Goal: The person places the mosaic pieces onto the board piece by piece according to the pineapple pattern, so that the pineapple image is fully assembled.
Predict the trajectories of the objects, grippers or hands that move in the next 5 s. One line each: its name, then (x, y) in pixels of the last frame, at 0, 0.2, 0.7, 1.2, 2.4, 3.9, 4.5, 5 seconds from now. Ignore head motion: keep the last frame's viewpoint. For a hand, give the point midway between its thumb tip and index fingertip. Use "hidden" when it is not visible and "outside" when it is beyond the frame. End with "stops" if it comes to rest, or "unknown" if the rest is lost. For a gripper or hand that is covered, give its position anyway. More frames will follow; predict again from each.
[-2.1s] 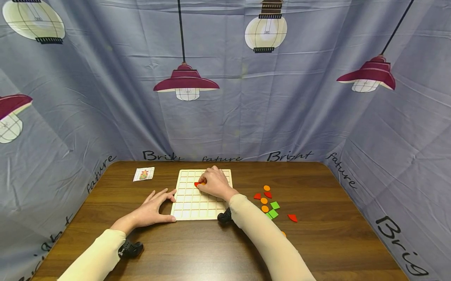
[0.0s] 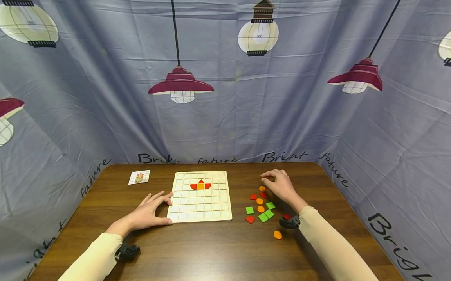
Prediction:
orange round mosaic piece: (262, 188) (262, 188) (262, 188) (263, 187) (264, 186) (220, 187) (202, 192) (200, 192)
right hand: (266, 179) (268, 182) (269, 188) (267, 188) (269, 187) (225, 189) (207, 194) (206, 193)

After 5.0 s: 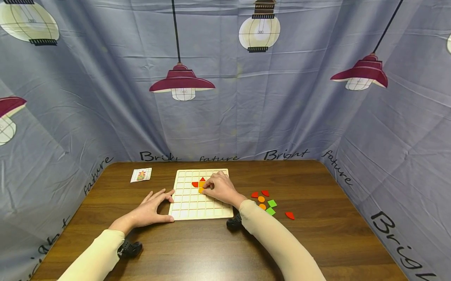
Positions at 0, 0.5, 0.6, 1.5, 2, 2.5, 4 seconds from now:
right hand: (207, 191) (213, 186) (216, 183) (261, 186) (270, 194) (270, 192) (274, 193)

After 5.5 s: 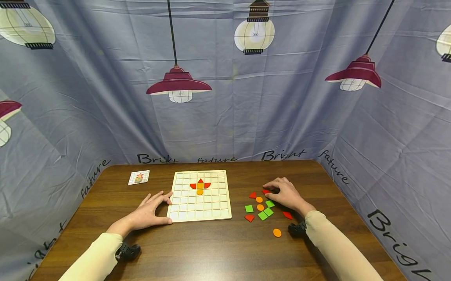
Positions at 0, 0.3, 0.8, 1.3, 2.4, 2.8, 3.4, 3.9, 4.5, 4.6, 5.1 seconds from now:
red leaf-shaped mosaic piece: (266, 192) (266, 191) (267, 190) (268, 193) (268, 193) (266, 191) (229, 186) (210, 191) stops
right hand: (270, 193) (269, 193) (270, 193) (273, 195) (273, 194) (270, 193) (233, 188) (215, 192) stops

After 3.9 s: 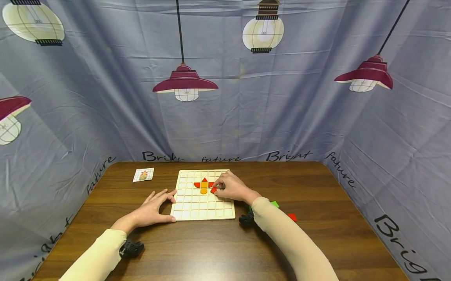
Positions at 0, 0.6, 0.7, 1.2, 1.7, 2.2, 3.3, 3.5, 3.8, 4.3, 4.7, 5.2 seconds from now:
red leaf-shaped mosaic piece: (257, 196) (257, 196) (257, 196) (257, 196) (257, 196) (257, 196) (254, 193) (255, 193) (254, 193) (254, 194) (253, 194) (234, 186)
right hand: (218, 191) (217, 191) (217, 191) (218, 192) (226, 186) (254, 184) (260, 193) (260, 193) (260, 194) (261, 195) (260, 195) (240, 188)

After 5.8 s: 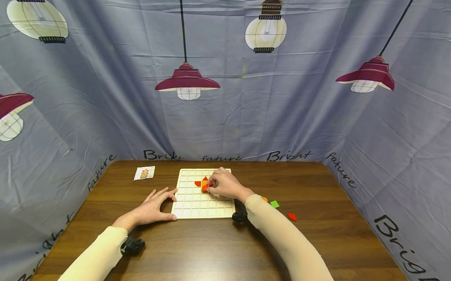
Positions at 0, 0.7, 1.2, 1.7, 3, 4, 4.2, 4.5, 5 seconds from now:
right hand: (212, 189) (204, 190) (204, 189) (204, 190) (266, 187) (280, 206) stops

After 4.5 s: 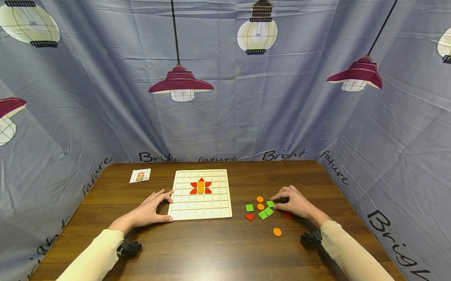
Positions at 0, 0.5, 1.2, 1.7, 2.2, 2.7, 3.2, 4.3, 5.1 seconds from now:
green square mosaic piece: (271, 204) (271, 204) (270, 203) (262, 193) (224, 191) (203, 196) (200, 197) stops
right hand: (276, 205) (277, 205) (277, 206) (269, 195) (231, 192) (211, 196) (208, 198) (238, 182) (263, 198)

